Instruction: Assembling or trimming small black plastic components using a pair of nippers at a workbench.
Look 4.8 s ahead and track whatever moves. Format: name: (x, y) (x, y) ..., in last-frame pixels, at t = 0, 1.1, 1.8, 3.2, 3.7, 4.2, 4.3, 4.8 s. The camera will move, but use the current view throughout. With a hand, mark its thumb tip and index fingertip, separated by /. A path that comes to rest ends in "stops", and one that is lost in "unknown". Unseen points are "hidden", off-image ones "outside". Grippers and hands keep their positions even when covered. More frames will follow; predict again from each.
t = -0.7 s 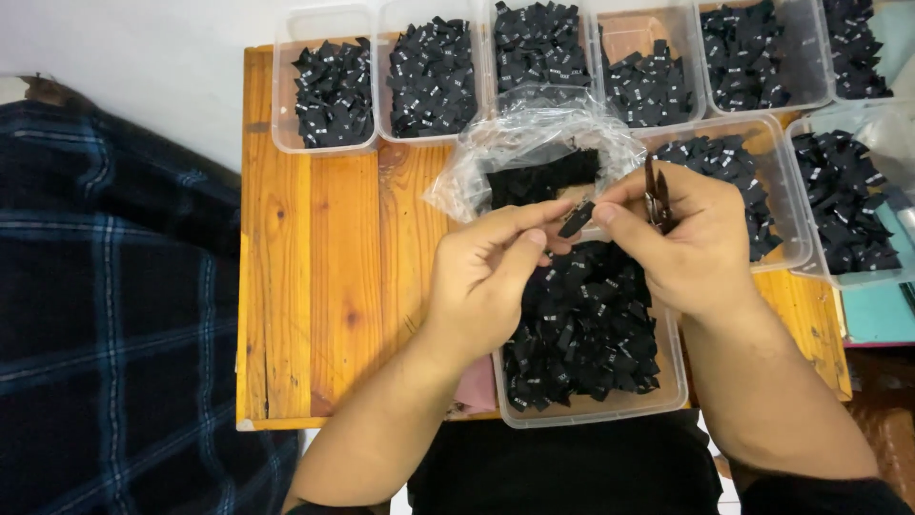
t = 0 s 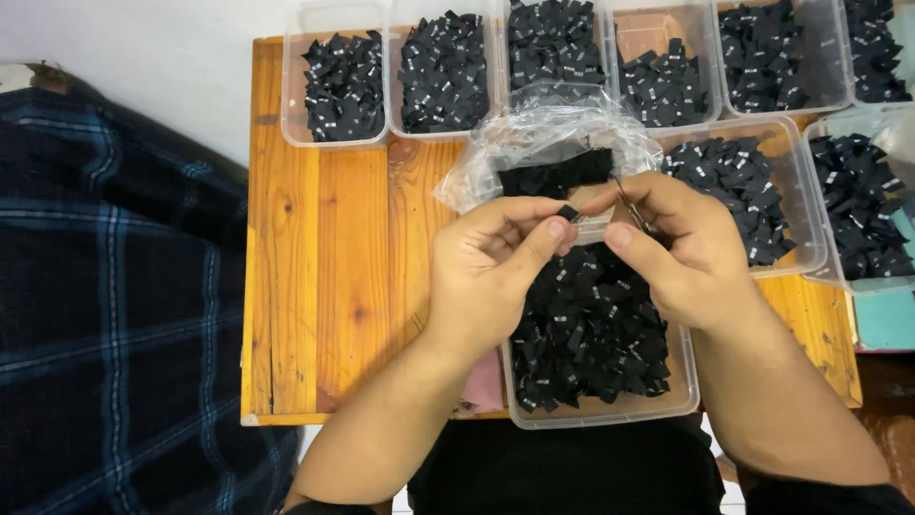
black metal thread snips: (635, 215) (643, 222) (644, 224) (647, 220) (647, 221) (638, 215) (626, 207) (617, 224)
small black fabric label: (566, 213) (553, 214) (579, 224) (577, 228) (585, 230) (569, 222) stops
left hand: (559, 224)/(561, 200) (560, 221)/(553, 165) (575, 235)/(571, 222) (579, 236)/(581, 219) (582, 239)/(587, 220) (560, 224)/(564, 220) stops
right hand: (603, 222)/(598, 209) (588, 233)/(592, 225) (592, 232)/(595, 227) (596, 231)/(601, 224) (604, 228)/(606, 231) (628, 225)/(605, 203) (620, 221)/(601, 191) (590, 236)/(581, 198)

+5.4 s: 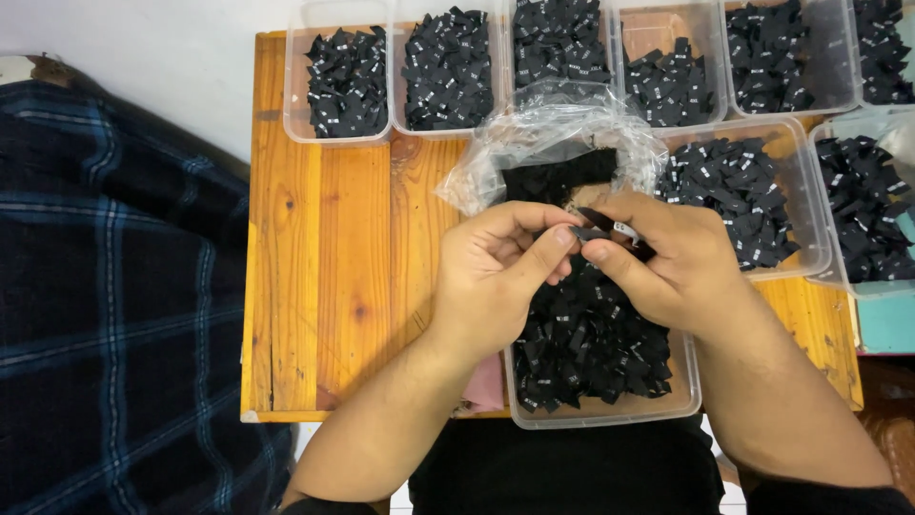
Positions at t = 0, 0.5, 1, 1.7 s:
small black fabric label: (576, 232) (575, 231) (574, 223) (560, 215)
left hand: (570, 233)/(576, 222) (568, 236)/(572, 224) (571, 234)/(570, 220) (559, 223)/(559, 212)
right hand: (591, 248)/(588, 207) (592, 250)/(586, 224) (608, 226)/(592, 207) (596, 239)/(584, 221)

